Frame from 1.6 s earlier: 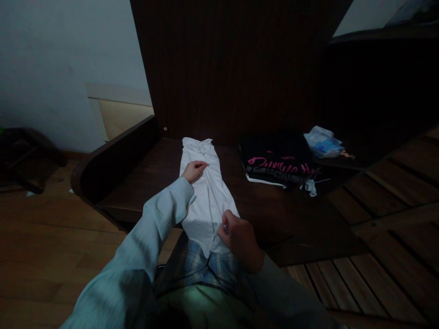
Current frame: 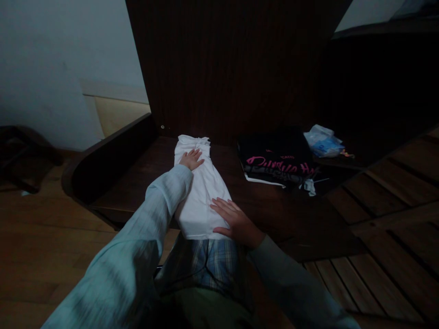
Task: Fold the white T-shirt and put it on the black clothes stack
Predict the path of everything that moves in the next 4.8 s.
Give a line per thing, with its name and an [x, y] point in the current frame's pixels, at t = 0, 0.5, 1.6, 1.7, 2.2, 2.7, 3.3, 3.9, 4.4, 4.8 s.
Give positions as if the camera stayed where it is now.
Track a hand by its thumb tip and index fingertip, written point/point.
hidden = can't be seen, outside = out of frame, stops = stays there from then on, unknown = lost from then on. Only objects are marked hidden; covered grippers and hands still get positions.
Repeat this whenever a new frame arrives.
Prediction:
white T-shirt: [201, 186] [199, 186] [198, 178] [198, 179] [199, 178] [198, 181] [197, 179] [197, 179] stops
left hand: [204, 161]/[201, 153] [200, 163]/[195, 164] [190, 200]/[194, 191] [189, 215]/[194, 204] [178, 215]/[187, 205] [175, 219]/[186, 202] [186, 217]/[200, 208] [190, 219]/[204, 207] [201, 226]/[205, 208] [202, 226]/[214, 220]
right hand: [213, 231]/[210, 208] [218, 221]/[211, 205] [222, 214]/[217, 203] [225, 215]/[220, 208] [228, 209]/[221, 207] [225, 213]/[222, 209] [204, 213]/[202, 212] [211, 224]/[203, 219] [228, 220]/[226, 221] [221, 182]/[215, 179]

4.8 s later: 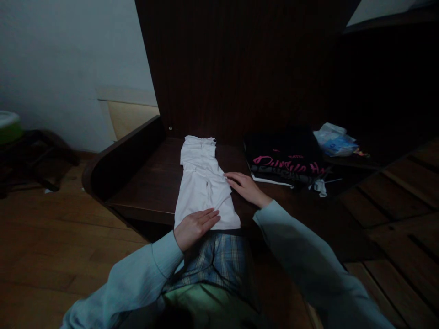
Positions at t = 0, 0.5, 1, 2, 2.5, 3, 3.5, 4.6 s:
white T-shirt: [204, 182] [202, 186] [202, 188] [202, 191] [202, 179] [202, 176] [202, 177] [203, 181]
left hand: [209, 225]/[221, 219] [207, 236]/[220, 228] [177, 231]/[193, 217] [178, 233]/[187, 228] [185, 179]/[179, 170] [179, 175]/[173, 166] [181, 210]/[174, 186] [174, 197]/[174, 187]
right hand: [227, 182]/[222, 179] [214, 179]/[211, 171] [227, 237]/[221, 217] [240, 228]/[232, 229] [220, 182]/[219, 174] [227, 173]/[228, 169] [231, 205]/[229, 192] [237, 191]/[234, 189]

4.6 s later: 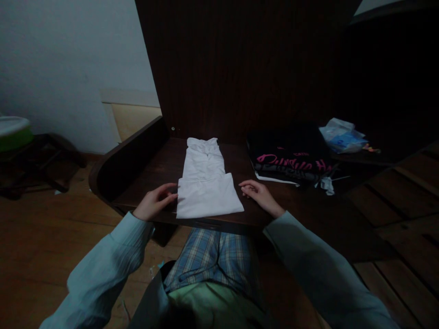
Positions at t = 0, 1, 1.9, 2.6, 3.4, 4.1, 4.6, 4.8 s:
white T-shirt: [206, 180] [207, 179] [208, 182] [195, 194] [201, 191] stops
left hand: [178, 196]/[178, 186] [185, 174]/[183, 168] [201, 196]/[196, 192] [189, 191]/[186, 179] [151, 183]/[152, 182] [139, 188]/[140, 182] [141, 189]/[140, 189] [139, 186]/[135, 184]
right hand: [241, 189]/[238, 187] [229, 175]/[232, 171] [239, 201]/[229, 202] [217, 203]/[216, 188] unknown

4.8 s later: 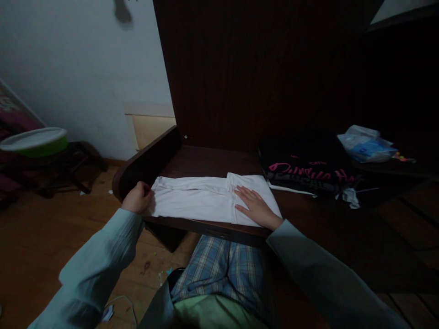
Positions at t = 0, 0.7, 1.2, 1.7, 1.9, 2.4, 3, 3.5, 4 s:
left hand: [153, 191]/[150, 189] [163, 192]/[159, 195] [163, 191]/[161, 188] [159, 191]/[161, 191] [159, 193]/[163, 192] [163, 195]/[166, 189] [162, 194]/[164, 188] [165, 190]/[163, 189] [162, 190]/[162, 190]
right hand: [236, 206]/[233, 193] [236, 206]/[233, 192] [236, 206]/[233, 193] [236, 206]/[233, 193] [236, 206]/[233, 193] [221, 193]/[219, 192] [218, 188]/[216, 191] [203, 192]/[203, 191] [202, 192]/[202, 194]

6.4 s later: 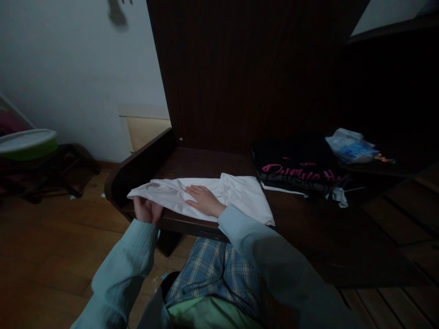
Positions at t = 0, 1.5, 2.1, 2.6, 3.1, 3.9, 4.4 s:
white T-shirt: [209, 198] [214, 198] [218, 199] [222, 200] [220, 194] [221, 190] [221, 190]
left hand: [142, 188]/[164, 179] [233, 215]/[233, 198] [246, 208]/[245, 191] [212, 186]/[213, 175] [203, 195]/[199, 187] [202, 206]/[203, 190] [202, 202]/[202, 191]
right hand: [185, 202]/[183, 192] [244, 201]/[239, 194] [246, 201]/[240, 194] [251, 202]/[246, 199] [246, 191]/[238, 190] [243, 203]/[248, 207] [242, 205]/[251, 203]

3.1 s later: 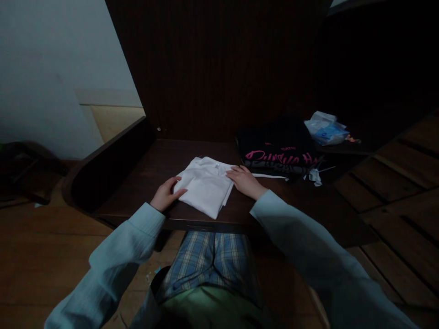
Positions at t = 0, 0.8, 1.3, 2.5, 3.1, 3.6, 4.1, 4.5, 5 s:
left hand: [186, 190]/[183, 181] [186, 201]/[187, 184] [186, 197]/[186, 185] [182, 208]/[180, 186] [181, 214]/[180, 202] [187, 181]/[182, 183] [186, 169]/[182, 169] [187, 160]/[181, 153] [187, 176]/[189, 177]
right hand: [232, 181]/[223, 180] [228, 194]/[234, 197] [227, 196]/[236, 192] [232, 202]/[231, 183] [233, 205]/[230, 192] [221, 170]/[219, 171] [218, 179]/[215, 180] [233, 165]/[231, 165] [220, 178]/[222, 180]

